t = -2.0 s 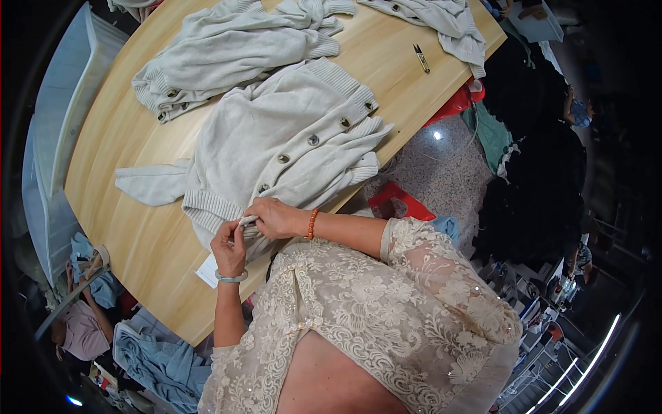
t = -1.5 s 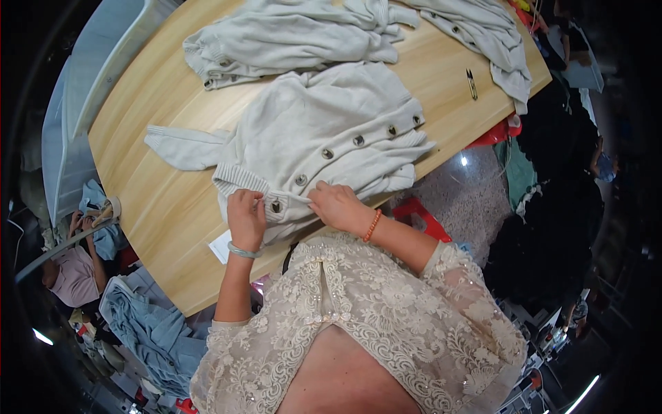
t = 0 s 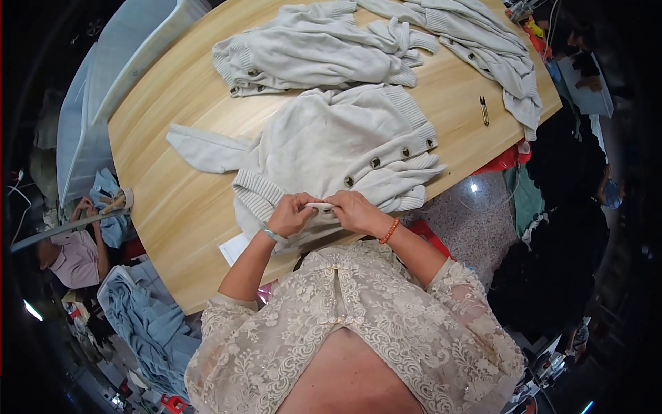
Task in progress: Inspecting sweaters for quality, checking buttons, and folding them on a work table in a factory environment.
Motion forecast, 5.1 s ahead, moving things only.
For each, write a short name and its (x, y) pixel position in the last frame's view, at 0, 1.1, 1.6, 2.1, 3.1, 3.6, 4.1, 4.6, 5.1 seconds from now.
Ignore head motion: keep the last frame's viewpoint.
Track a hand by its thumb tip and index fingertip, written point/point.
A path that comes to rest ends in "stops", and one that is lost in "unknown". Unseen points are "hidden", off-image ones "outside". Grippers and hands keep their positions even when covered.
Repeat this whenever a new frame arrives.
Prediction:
light grey buttoned knit cardigan: (331, 150) (329, 150) (331, 146) (340, 135) (329, 148) (334, 147) (337, 147) (345, 140) (344, 140)
left hand: (314, 210)/(320, 208) (343, 187)/(344, 179) (347, 190)/(345, 190) (332, 198)/(337, 191) (355, 192)/(358, 187) (363, 190)/(360, 190) (342, 196)/(348, 190) (346, 191)/(349, 190) (374, 180)/(379, 172)
right hand: (336, 210)/(326, 203) (355, 205)/(355, 199) (354, 202)/(355, 187) (349, 199)/(345, 191) (372, 205)/(373, 200) (369, 205)/(373, 196) (360, 203)/(354, 189) (358, 205)/(358, 199) (390, 199)/(390, 197)

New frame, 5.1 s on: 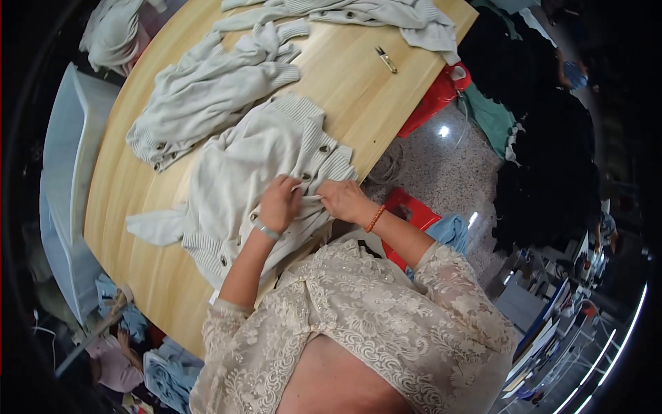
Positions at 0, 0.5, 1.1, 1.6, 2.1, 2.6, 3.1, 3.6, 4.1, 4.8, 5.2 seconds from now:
light grey buttoned knit cardigan: (253, 171) (251, 173) (254, 172) (243, 191) (246, 193) (250, 175) (251, 186) (248, 197) (240, 196) (252, 190) (245, 197)
left hand: (297, 193)/(298, 183) (308, 192)/(306, 185) (312, 189)/(310, 187) (327, 203)/(329, 190) (309, 197)/(314, 191) (301, 182)/(294, 180) (335, 177)/(332, 175) (339, 163)/(338, 165) (325, 177)/(325, 170) (265, 221)/(257, 202) (329, 217)/(309, 174)
right hand: (324, 200)/(324, 198) (321, 198)/(321, 193) (321, 198)/(321, 192) (332, 196)/(326, 187) (327, 192)/(320, 190) (345, 192)/(346, 187) (344, 189)/(342, 183) (345, 173)/(338, 158) (343, 169)/(332, 167) (352, 152)/(355, 142) (311, 179)/(293, 151)

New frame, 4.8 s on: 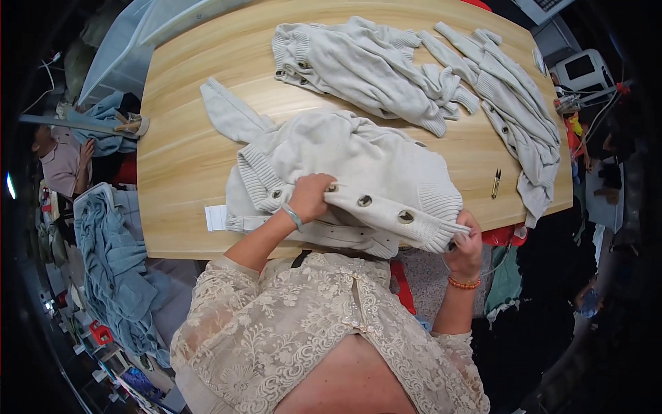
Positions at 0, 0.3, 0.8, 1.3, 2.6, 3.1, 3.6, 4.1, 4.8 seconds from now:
light grey buttoned knit cardigan: (354, 174) (370, 183) (415, 212) hidden hidden hidden hidden hidden hidden
light grey buttoned knit cardigan: (240, 119) (240, 119) (240, 119) (240, 119) (346, 143) (336, 153) (340, 164) (338, 180) (340, 173)
left hand: (328, 199)/(338, 181) (426, 261)/(452, 230) (397, 230)/(410, 199) (196, 16)/(198, 3) (254, 97)/(266, 78) (283, 184)/(285, 176) (273, 150)/(277, 139) (249, 168)/(250, 163) (286, 157)/(285, 154)
right hand: (450, 230)/(455, 224) (417, 219)/(427, 192) (441, 186)/(439, 162) (392, 197)/(396, 178) (472, 110)/(473, 94) (396, 194)/(396, 178) (387, 180)/(390, 167) (430, 210)/(427, 202) (338, 173)/(337, 159)

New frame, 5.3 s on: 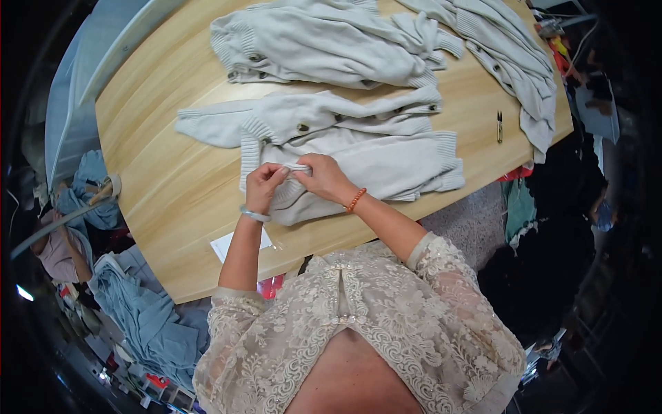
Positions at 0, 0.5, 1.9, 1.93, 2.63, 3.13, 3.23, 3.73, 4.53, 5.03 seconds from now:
light grey buttoned knit cardigan: (336, 153) (334, 152) (342, 143) (341, 143) (339, 140) (347, 148) (343, 149) (355, 146) (356, 146) (353, 152)
left hand: (281, 168)/(282, 168) (267, 133)/(266, 133) (279, 167)/(280, 162) (279, 166)/(280, 162) (307, 172)/(307, 152) (305, 159)/(300, 139) (304, 147)/(298, 137) (314, 154)/(315, 156) (307, 170)/(311, 166) (303, 183)/(296, 180)
right hand: (295, 175)/(300, 168) (295, 179)/(294, 172) (304, 166)/(293, 160) (304, 164)/(293, 159) (321, 167)/(318, 162) (320, 173)/(319, 166) (320, 174)/(319, 168) (325, 168)/(323, 153) (332, 177)/(327, 176) (333, 186)/(338, 179)

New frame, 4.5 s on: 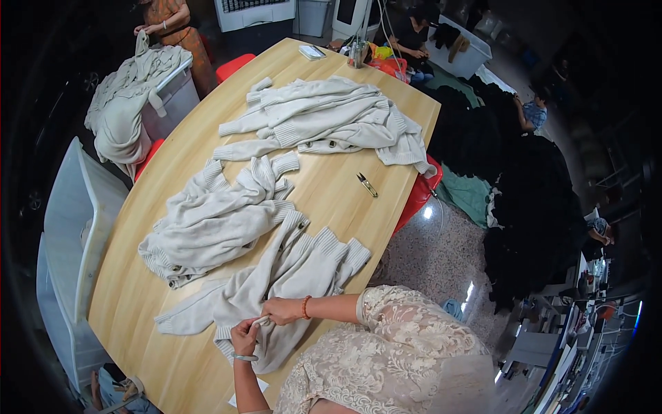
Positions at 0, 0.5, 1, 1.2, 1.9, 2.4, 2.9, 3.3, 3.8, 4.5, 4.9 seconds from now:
light grey buttoned knit cardigan: (279, 288) (278, 294) (277, 298) (277, 298) (279, 295) (280, 304) (279, 308) (278, 307) (281, 306) (279, 312) (280, 322)
left hand: (257, 325)/(258, 320) (259, 334)/(255, 335) (268, 306)/(266, 301) (271, 305)/(269, 304) (276, 315)/(276, 310) (272, 312)/(273, 310) (274, 315)/(274, 316) (269, 316)/(264, 311) (280, 296)/(281, 297) (281, 313)/(284, 309) (276, 327)/(280, 324)
right hand: (275, 319)/(273, 320) (277, 326)/(279, 319) (288, 314)/(288, 313) (286, 312)/(286, 311) (284, 315)/(283, 306) (288, 309)/(282, 307) (287, 319)/(285, 315) (294, 303)/(295, 300) (291, 305)/(288, 299) (295, 309)/(290, 307) (293, 318)/(287, 319)

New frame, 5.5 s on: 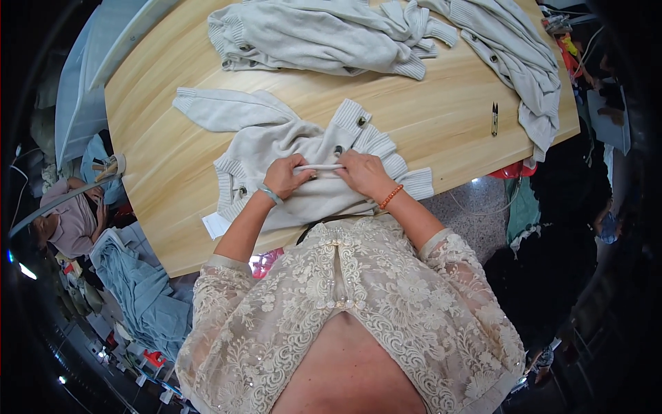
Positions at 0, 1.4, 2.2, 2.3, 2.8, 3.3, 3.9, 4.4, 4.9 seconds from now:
light grey buttoned knit cardigan: (316, 168) (289, 162) (305, 174) (303, 172) (292, 173) (292, 173) (291, 172) (301, 180) (285, 180)
left hand: (310, 173)/(304, 170) (340, 155)/(343, 150) (320, 152)/(313, 147) (334, 147)/(333, 141) (361, 152)/(360, 149) (359, 165)/(363, 155) (349, 157)/(353, 156) (287, 215)/(258, 188) (286, 219)/(258, 208)
right hand: (341, 171)/(345, 165) (357, 154)/(348, 148) (357, 162)/(356, 156) (360, 160)/(359, 154) (365, 166)/(363, 157) (366, 165)/(365, 149) (367, 161)/(365, 160) (392, 129)/(399, 115) (299, 180)/(289, 168)

